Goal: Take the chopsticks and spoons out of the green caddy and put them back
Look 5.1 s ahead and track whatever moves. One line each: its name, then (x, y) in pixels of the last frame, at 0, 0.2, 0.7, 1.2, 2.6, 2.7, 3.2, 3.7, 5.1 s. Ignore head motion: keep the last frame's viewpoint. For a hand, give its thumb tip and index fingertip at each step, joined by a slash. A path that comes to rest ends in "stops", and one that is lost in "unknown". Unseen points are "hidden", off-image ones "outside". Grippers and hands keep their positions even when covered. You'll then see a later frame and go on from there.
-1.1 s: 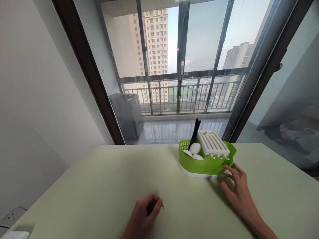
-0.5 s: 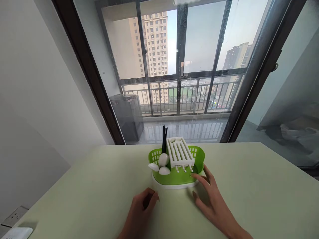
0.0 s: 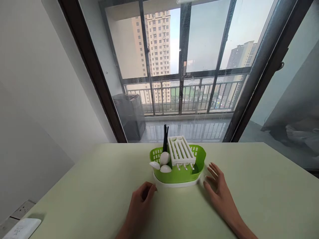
bunch of black chopsticks: (165, 139) (165, 139) (165, 139) (165, 139) (148, 143) (144, 141) (116, 166) (89, 225) (106, 183)
left hand: (155, 185)/(155, 194) (154, 183)/(155, 192) (143, 168)/(144, 173) (160, 130)/(158, 130) (132, 120)/(135, 128) (122, 121)/(125, 126) (108, 142)/(100, 141) (119, 173)/(110, 183) (110, 182)/(110, 179)
right hand: (205, 180)/(211, 165) (204, 180)/(209, 165) (203, 180)/(206, 165) (203, 180)/(206, 164) (204, 181)/(206, 167) (204, 181)/(205, 168) (205, 183)/(206, 170) (206, 184)/(206, 173) (206, 183)/(206, 174)

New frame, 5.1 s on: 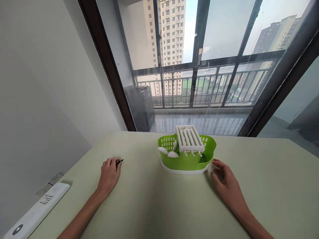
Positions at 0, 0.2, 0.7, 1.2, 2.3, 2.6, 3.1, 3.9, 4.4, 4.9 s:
bunch of black chopsticks: (118, 163) (118, 163) (100, 191) stops
white spoon: (163, 151) (163, 151) (163, 151) hidden hidden hidden (152, 127) (109, 201) (106, 199) (108, 197)
white spoon: (175, 145) (175, 145) (175, 145) (172, 144) (167, 135) (168, 133) (156, 123) (120, 194) (121, 203) (122, 203)
white spoon: (173, 155) (173, 155) (173, 155) (171, 152) (167, 142) (168, 138) (154, 119) (117, 188) (123, 195) (125, 196)
left hand: (121, 163)/(121, 161) (123, 162)/(122, 158) (160, 154)/(159, 141) (180, 155)/(178, 143) (172, 145)/(170, 145) (174, 141)/(171, 142) (151, 112)/(149, 114) (127, 175)/(116, 181) (131, 188)/(123, 185) (133, 189)/(126, 185)

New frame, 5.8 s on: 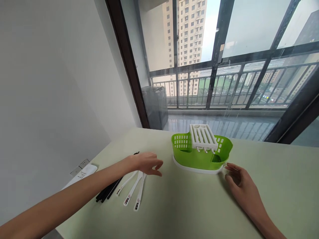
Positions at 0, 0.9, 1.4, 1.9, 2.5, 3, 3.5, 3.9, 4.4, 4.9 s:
green utensil caddy: (201, 152) (201, 152) (201, 152) (201, 152) (201, 152) (201, 152) (192, 150) (169, 143) (149, 140) (150, 137)
left hand: (160, 177)/(157, 171) (158, 175)/(153, 175) (164, 165)/(163, 165) (179, 173)/(171, 178) (181, 175)/(171, 180) (182, 176)/(173, 182) (186, 184)/(177, 188) (188, 186)/(180, 190) (186, 183)/(176, 187) (185, 183)/(176, 187)
right hand: (226, 174)/(228, 166) (226, 174)/(227, 166) (226, 173)/(227, 166) (225, 173)/(226, 165) (225, 173)/(226, 165) (231, 164)/(231, 157) (214, 157)/(227, 142) (181, 151)/(190, 143) (160, 148)/(170, 137) (212, 178)/(211, 170)

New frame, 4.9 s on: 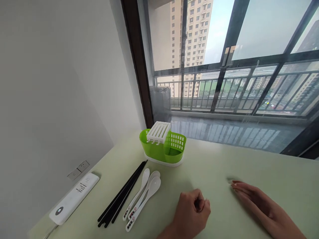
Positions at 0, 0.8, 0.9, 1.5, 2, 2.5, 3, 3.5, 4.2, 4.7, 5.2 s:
bunch of black chopsticks: (124, 193) (124, 193) (124, 193) (124, 193) (124, 193) (124, 193) (124, 193) (126, 187) (126, 185) (126, 183) (125, 178)
left hand: (209, 204)/(199, 210) (208, 198)/(197, 205) (207, 198)/(197, 206) (207, 198)/(197, 206) (208, 198)/(197, 206) (207, 198)/(197, 207) (154, 192)/(140, 206) (126, 192)/(118, 181) (125, 192)/(122, 182) (122, 189)/(123, 184) (118, 185)/(121, 182)
right hand: (241, 199)/(235, 187) (244, 194)/(238, 191) (244, 195)/(238, 192) (244, 194)/(239, 192) (244, 194)/(238, 191) (244, 195)/(238, 192) (242, 196)/(237, 192) (242, 196)/(236, 192) (243, 194)/(236, 191) (243, 194)/(236, 191) (249, 192)/(241, 190)

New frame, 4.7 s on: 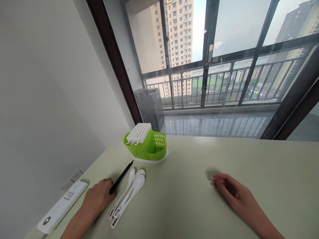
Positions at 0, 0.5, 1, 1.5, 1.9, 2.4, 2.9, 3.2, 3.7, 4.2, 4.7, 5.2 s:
bunch of black chopsticks: (114, 188) (113, 183) (108, 181) (105, 180) (154, 194) (168, 188) (174, 191) (183, 202) (180, 207) (178, 211) stops
white spoon: (125, 190) (125, 190) (125, 190) (125, 190) (125, 190) (125, 190) (125, 190) (125, 190) (125, 190) (125, 190) (125, 190) (132, 181)
white spoon: (130, 192) (130, 192) (130, 192) (130, 192) (130, 192) (130, 192) (130, 192) (130, 192) (130, 192) (130, 192) (130, 192) (139, 177)
white spoon: (131, 197) (131, 197) (131, 197) (131, 197) (131, 197) (131, 197) (131, 197) (131, 197) (131, 197) (131, 197) (131, 197) (137, 188)
left hand: (110, 194)/(112, 190) (105, 191)/(110, 188) (102, 192)/(108, 184) (110, 183)/(111, 186) (153, 195)/(155, 201) (159, 197)/(164, 184) (164, 199)/(169, 189) (171, 211)/(177, 200) (169, 219)/(175, 211) (173, 230)/(170, 212) (139, 194)/(130, 180) (136, 191)/(130, 184)
right hand: (216, 182)/(213, 180) (220, 179)/(216, 178) (223, 176)/(218, 177) (224, 177)/(219, 177) (241, 169)/(232, 165) (247, 171)/(232, 162) (244, 171)/(232, 164) (242, 173)/(234, 166) (240, 174)/(232, 166) (238, 173)/(232, 167) (238, 174)/(234, 169) (239, 175)/(234, 169)

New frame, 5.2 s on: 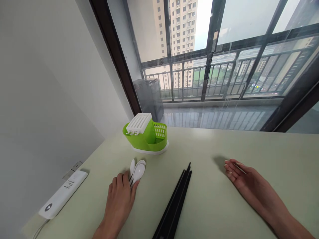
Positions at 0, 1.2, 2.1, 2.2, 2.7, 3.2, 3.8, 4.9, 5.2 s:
white spoon: (131, 171) (166, 165) (214, 171) (214, 171) (206, 175) (207, 181) (204, 177) (204, 186) (205, 202)
white spoon: (138, 167) (170, 165) (225, 170) (224, 170) (221, 181) (220, 186) (215, 184) (214, 200) (214, 202)
white spoon: (136, 177) (179, 172) (249, 178) (246, 178) (246, 195) (240, 203) outside stops
left hand: (136, 180)/(129, 174) (165, 172)/(164, 166) (217, 173)/(209, 169) (217, 173)/(209, 170) (211, 179)/(204, 176) (210, 184)/(206, 183) (205, 180)/(203, 190) (205, 184)/(203, 206) (203, 185)/(195, 202)
right hand: (237, 165)/(233, 159) (232, 160)/(225, 159) (228, 160)/(219, 165) (227, 161)/(219, 166) (230, 162)/(221, 165) (228, 164)/(221, 163) (225, 167)/(219, 162) (214, 173)/(211, 170) (215, 175)/(212, 172)

